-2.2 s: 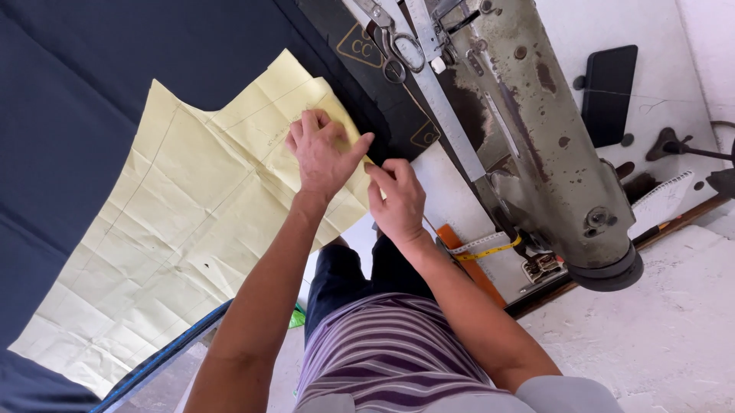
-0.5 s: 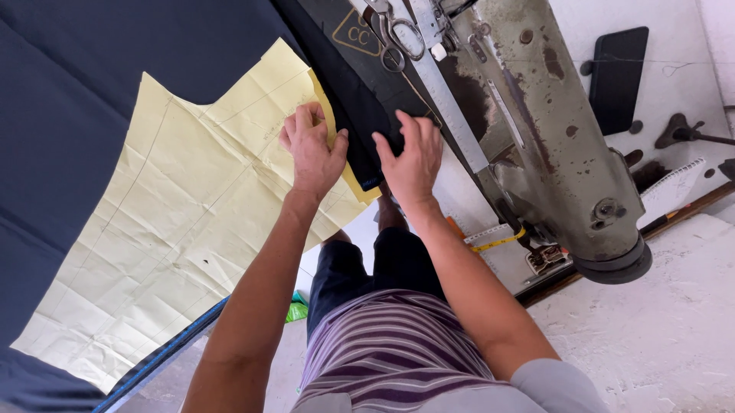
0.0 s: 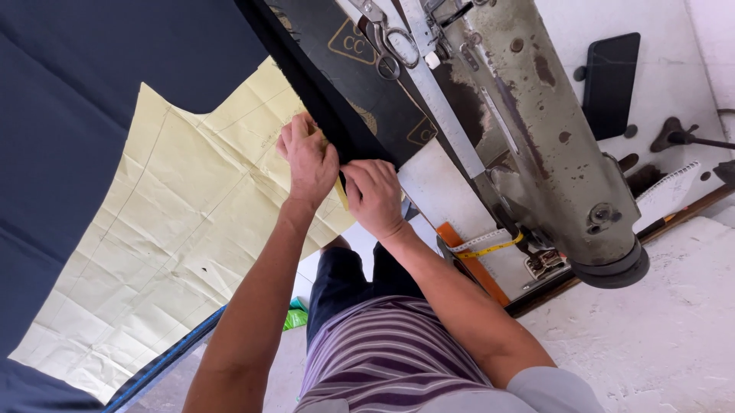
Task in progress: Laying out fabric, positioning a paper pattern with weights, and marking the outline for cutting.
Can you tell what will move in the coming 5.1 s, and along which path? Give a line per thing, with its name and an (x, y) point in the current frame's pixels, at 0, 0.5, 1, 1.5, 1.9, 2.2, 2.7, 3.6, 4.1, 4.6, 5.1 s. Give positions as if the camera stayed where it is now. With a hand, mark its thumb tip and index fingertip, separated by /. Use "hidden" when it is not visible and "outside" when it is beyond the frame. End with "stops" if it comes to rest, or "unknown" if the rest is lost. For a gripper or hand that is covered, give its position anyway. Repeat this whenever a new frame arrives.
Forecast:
yellow paper trouser pattern: (191, 220) (191, 218) (192, 220) (193, 222) (192, 223) (195, 222) (185, 227) (196, 225) (206, 222) (196, 231) (198, 227)
dark navy fabric: (90, 83) (97, 82) (92, 88) (92, 90) (91, 94) (92, 91) (73, 105) (66, 129) (73, 111) (84, 109) (96, 99)
left hand: (330, 146)/(329, 147) (337, 139)/(326, 148) (341, 136)/(326, 151) (338, 137)/(329, 150) (333, 138)/(327, 154) (334, 139)/(321, 145) (341, 141)/(323, 144) (96, 299)/(70, 313) (161, 259)/(122, 256) (366, 162)/(356, 138) (365, 152)/(355, 139)
right hand: (348, 171)/(341, 168) (383, 161)/(383, 147) (373, 161)/(379, 152) (362, 173)/(362, 169) (357, 181)/(360, 181) (348, 186)/(348, 186) (361, 170)/(367, 162) (389, 168)/(384, 165) (401, 162)/(404, 152) (378, 177)/(397, 161) (380, 170)/(378, 166)

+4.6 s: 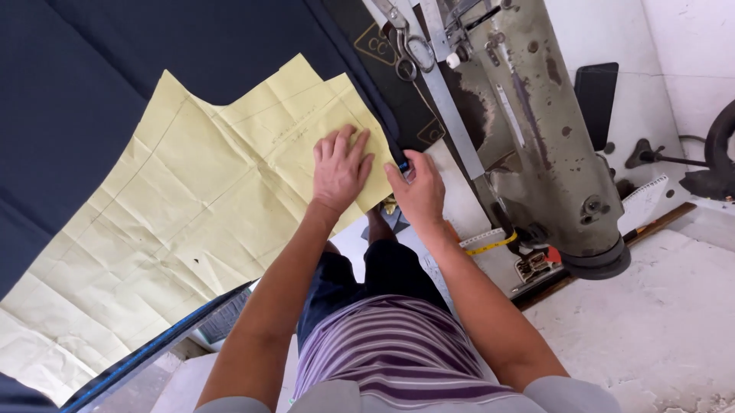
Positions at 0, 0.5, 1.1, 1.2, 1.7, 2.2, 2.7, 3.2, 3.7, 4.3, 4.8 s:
yellow paper trouser pattern: (201, 206) (210, 197) (207, 195) (206, 194) (208, 195) (208, 196) (208, 196) (208, 196) (239, 174) (231, 179) (219, 206)
dark navy fabric: (98, 75) (115, 65) (117, 61) (118, 60) (120, 61) (120, 64) (123, 64) (142, 47) (273, 12) stops
left hand: (374, 152)/(367, 128) (376, 142)/(367, 129) (373, 144)/(358, 149) (372, 144)/(357, 150) (365, 144)/(355, 152) (363, 137)/(354, 154) (376, 155)/(374, 136) (378, 156)/(379, 144) (377, 155)/(385, 143) (349, 153)/(368, 134) (326, 243)/(309, 218)
right hand: (386, 166)/(405, 152) (390, 158)/(388, 154) (388, 155)/(394, 150) (388, 155)/(390, 154) (396, 156)/(390, 150) (392, 153)/(392, 150) (383, 160)/(396, 157) (391, 156)/(391, 155) (379, 173)/(376, 158) (359, 212)/(354, 195) (361, 208)/(348, 189)

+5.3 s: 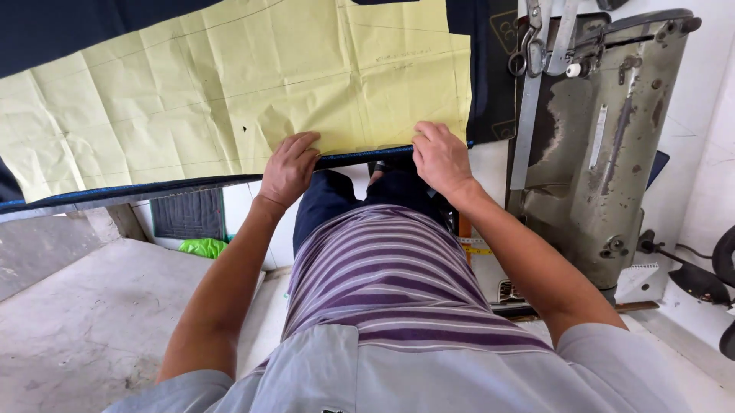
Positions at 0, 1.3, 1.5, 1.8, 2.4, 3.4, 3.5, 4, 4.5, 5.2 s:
yellow paper trouser pattern: (247, 92) (250, 81) (263, 78) (294, 65) (302, 59) (302, 61) (302, 61) (302, 61) (300, 61) (293, 62)
dark navy fabric: (75, 23) (75, 23) (75, 23) (75, 23) outside outside outside outside outside outside
left hand: (321, 156)/(319, 156) (353, 147)/(344, 138) (412, 98)/(415, 90) (441, 67)/(447, 36) (446, 75)/(444, 26) (438, 76)/(446, 24) (432, 78)/(442, 26) (442, 75)/(445, 26) (438, 69)/(437, 35) (436, 60)/(419, 58)
right hand: (415, 149)/(416, 147) (396, 161)/(412, 137) (395, 159)/(415, 137) (414, 130)/(428, 116) (474, 76)/(473, 76) (450, 115)/(456, 100) (450, 117)/(456, 102) (463, 111)/(465, 101) (431, 108)/(432, 105) (445, 98)/(444, 93)

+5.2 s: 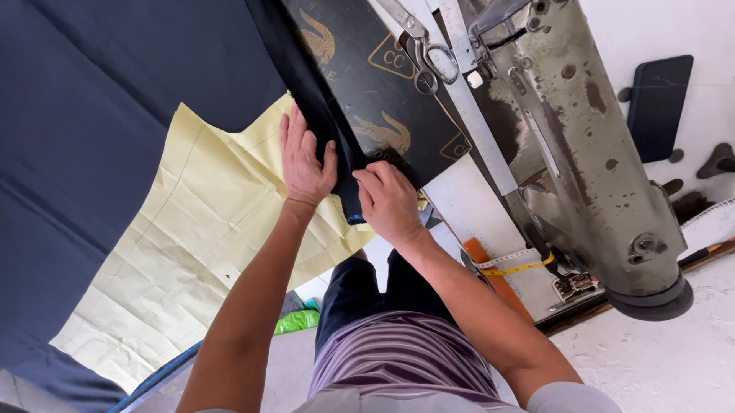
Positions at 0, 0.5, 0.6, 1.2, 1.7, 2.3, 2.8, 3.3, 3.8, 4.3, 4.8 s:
yellow paper trouser pattern: (209, 235) (208, 237) (207, 236) (202, 240) (207, 240) (219, 238) (205, 238) (222, 190) (274, 200) (256, 204) (243, 219)
dark navy fabric: (103, 98) (99, 104) (99, 109) (101, 116) (104, 107) (180, 79) stops
square dark weight: outside outside outside outside outside outside outside outside outside (326, 143) (323, 142)
left hand: (334, 140)/(320, 145) (327, 136)/(320, 146) (327, 136)/(321, 146) (334, 152)/(330, 143) (334, 145)/(331, 144) (357, 149)/(331, 118) (370, 160)/(331, 101) (341, 145)/(322, 102) (311, 143)/(301, 106) (296, 145)/(279, 111) (234, 214)/(201, 182)
right hand: (358, 178)/(354, 173) (352, 192)/(369, 164) (362, 180)/(372, 171) (352, 201)/(370, 158) (393, 173)/(393, 192) (405, 200)/(416, 188) (364, 171)/(364, 149) outside (323, 22)/outside (321, 169)/(325, 117) (315, 170)/(329, 112)

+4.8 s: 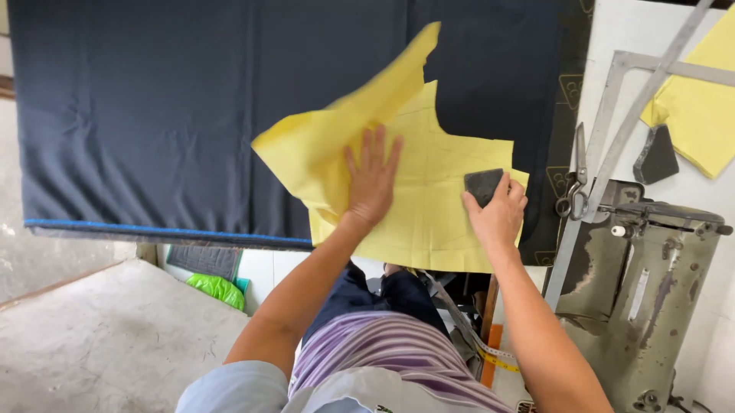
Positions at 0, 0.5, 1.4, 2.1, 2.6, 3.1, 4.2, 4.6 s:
yellow paper trouser pattern: (385, 184) (345, 171) (307, 179) (312, 180) (315, 181) (315, 181) (336, 198) (332, 182)
dark navy fabric: (264, 86) (264, 86) (264, 86) (264, 86) (264, 86) (264, 86) (319, 92) (317, 83)
square dark weight: (485, 187) (482, 202) stops
irregular angular dark weight: (657, 156) (657, 156) (657, 156) (657, 156) (642, 156) hidden (194, 187) (194, 187)
left hand: (382, 175)/(400, 140) (221, 176)/(214, 169) (258, 151)/(240, 126) unknown
right hand: (463, 198)/(507, 175) (370, 200)/(375, 169) (269, 204)/(274, 166) (355, 148)/(361, 108) (610, 170)/(653, 172) unknown

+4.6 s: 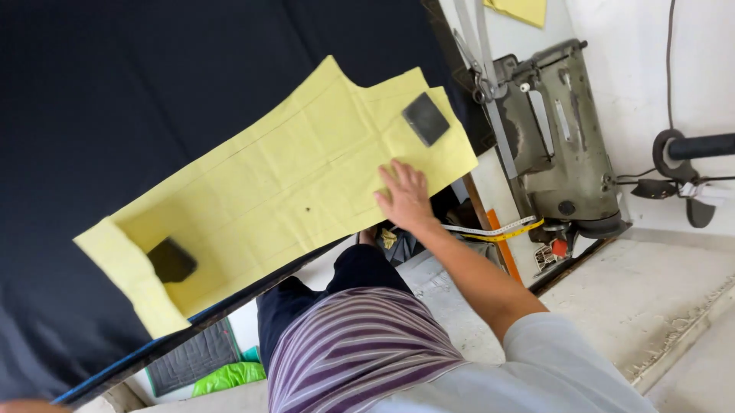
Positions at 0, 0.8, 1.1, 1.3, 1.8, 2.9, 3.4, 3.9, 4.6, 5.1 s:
yellow paper trouser pattern: (293, 184) (293, 177) (297, 176) (299, 175) (304, 184) (313, 171) (305, 177) (284, 182) (269, 200) (268, 213)
dark navy fabric: (201, 116) (191, 85) stops
irregular angular dark weight: (170, 260) (170, 260) (170, 260) (170, 260) (170, 260) (170, 260) (170, 260) (170, 265) (169, 261) (155, 271)
right hand: (373, 192)/(375, 168) (430, 177)/(434, 174) (432, 175)/(436, 172) (433, 183)/(437, 172) (425, 134)/(435, 105) (424, 130)/(432, 100) (275, 223)/(255, 203) (183, 297)/(147, 255) (178, 292)/(141, 248) (387, 186)/(385, 167)

